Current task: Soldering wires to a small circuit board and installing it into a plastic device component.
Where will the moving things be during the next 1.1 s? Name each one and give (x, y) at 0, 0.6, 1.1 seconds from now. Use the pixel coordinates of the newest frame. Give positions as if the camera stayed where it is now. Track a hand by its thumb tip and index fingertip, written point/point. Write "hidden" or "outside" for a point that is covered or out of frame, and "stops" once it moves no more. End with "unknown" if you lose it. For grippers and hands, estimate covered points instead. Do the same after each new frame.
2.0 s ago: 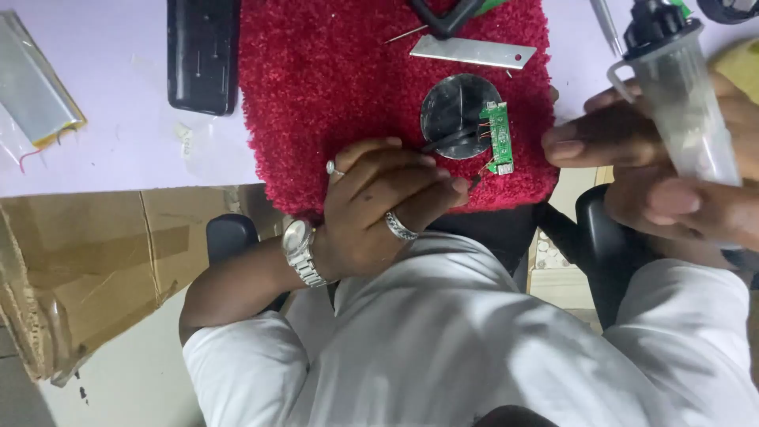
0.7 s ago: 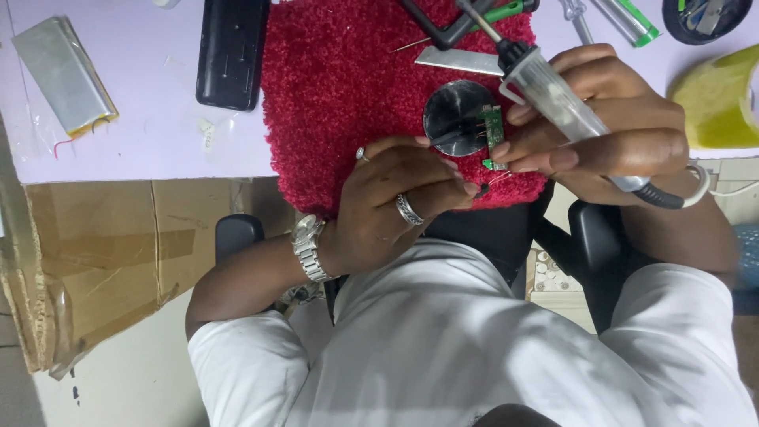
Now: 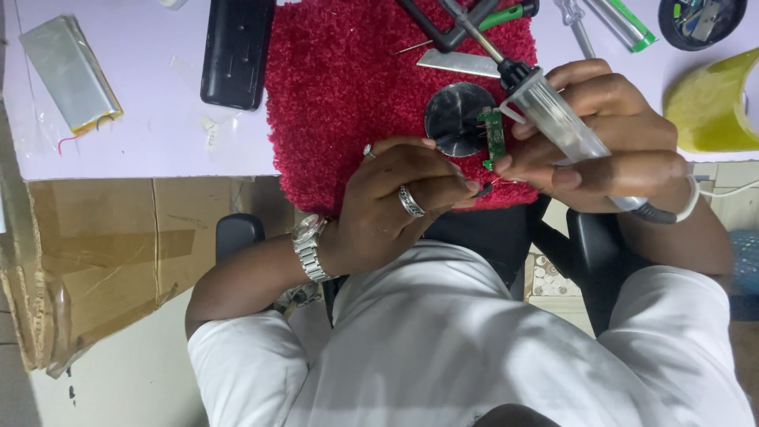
soldering iron with clear handle: (535, 95) (532, 108) (568, 67)
short black cable with thin wires: (484, 191) (486, 183) (476, 169)
left hand: (462, 196)/(472, 190) (465, 191)/(470, 174) (463, 182)/(465, 166)
right hand: (497, 161)/(564, 181) (540, 182)/(564, 195) (576, 165)/(573, 156)

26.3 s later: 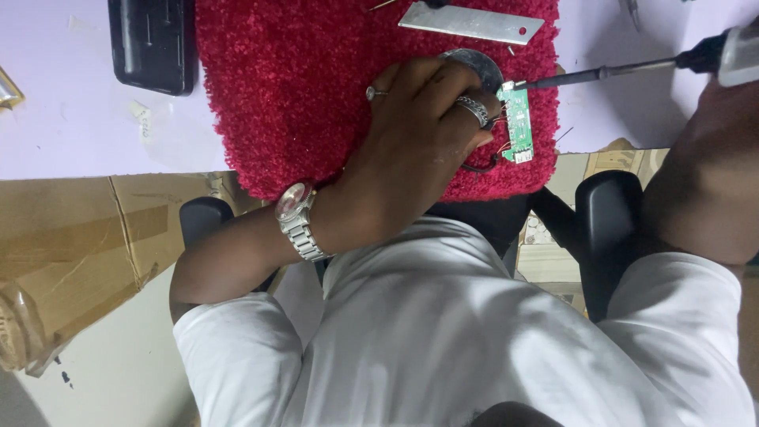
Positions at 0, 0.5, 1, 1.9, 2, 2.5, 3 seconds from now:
left hand: (482, 137)/(489, 117) (484, 135)/(488, 117) (467, 128)/(482, 118) (469, 122)/(483, 118) (469, 123)/(486, 114) stops

